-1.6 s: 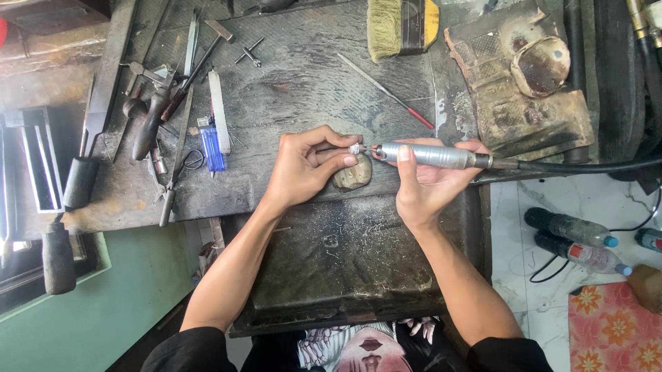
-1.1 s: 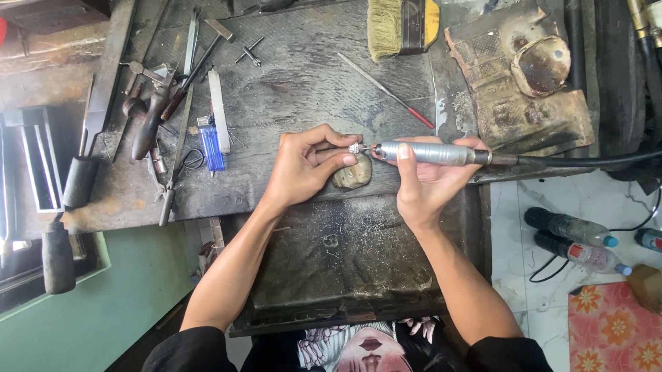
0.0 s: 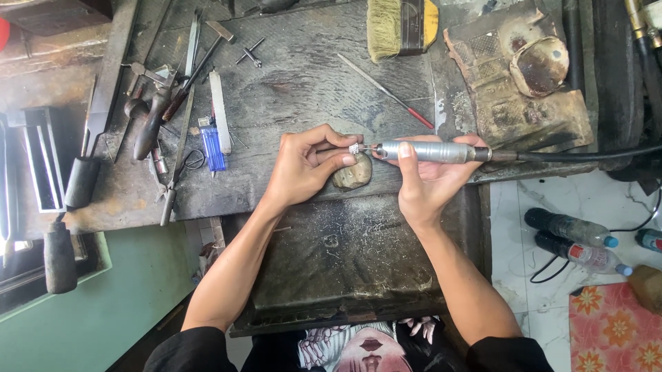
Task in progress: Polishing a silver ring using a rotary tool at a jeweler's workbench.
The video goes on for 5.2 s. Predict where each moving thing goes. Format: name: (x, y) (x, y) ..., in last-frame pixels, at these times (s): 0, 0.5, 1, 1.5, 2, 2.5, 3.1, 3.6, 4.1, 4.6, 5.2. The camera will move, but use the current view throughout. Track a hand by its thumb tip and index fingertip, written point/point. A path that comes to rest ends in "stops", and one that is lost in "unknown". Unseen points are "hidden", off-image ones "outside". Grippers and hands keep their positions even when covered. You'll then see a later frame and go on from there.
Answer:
right hand: (397, 142)/(450, 139) (397, 141)/(451, 138) (407, 142)/(456, 141) (407, 142)/(455, 141) (407, 144)/(455, 145) (408, 147)/(459, 149) (405, 146)/(457, 150) (404, 146)/(456, 147) (401, 142)/(451, 140) stops

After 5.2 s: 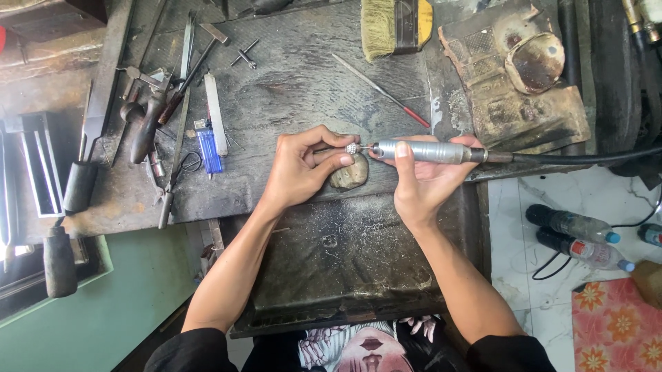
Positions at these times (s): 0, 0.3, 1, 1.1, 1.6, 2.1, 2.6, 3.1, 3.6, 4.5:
right hand: (391, 140)/(445, 138) (393, 142)/(446, 139) (402, 142)/(450, 139) (403, 141)/(452, 137) (401, 142)/(450, 138) (401, 141)/(450, 138) (398, 141)/(448, 138) (394, 140)/(444, 137) (395, 141)/(445, 136) (406, 139)/(454, 135)

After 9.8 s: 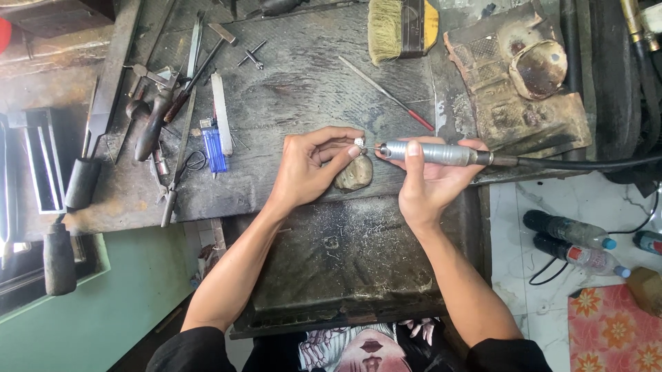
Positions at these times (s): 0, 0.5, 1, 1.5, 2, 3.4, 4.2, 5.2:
silver rotary tool handpiece: (434, 154) (435, 153) (436, 153) (437, 152) (438, 153) (438, 157) (444, 143) (547, 75)
right hand: (408, 141)/(456, 140) (408, 142)/(456, 140) (410, 142)/(457, 140) (412, 141)/(458, 140) (418, 143)/(461, 140) (413, 144)/(460, 144) (428, 134)/(467, 129) (589, 92)/(573, 86)

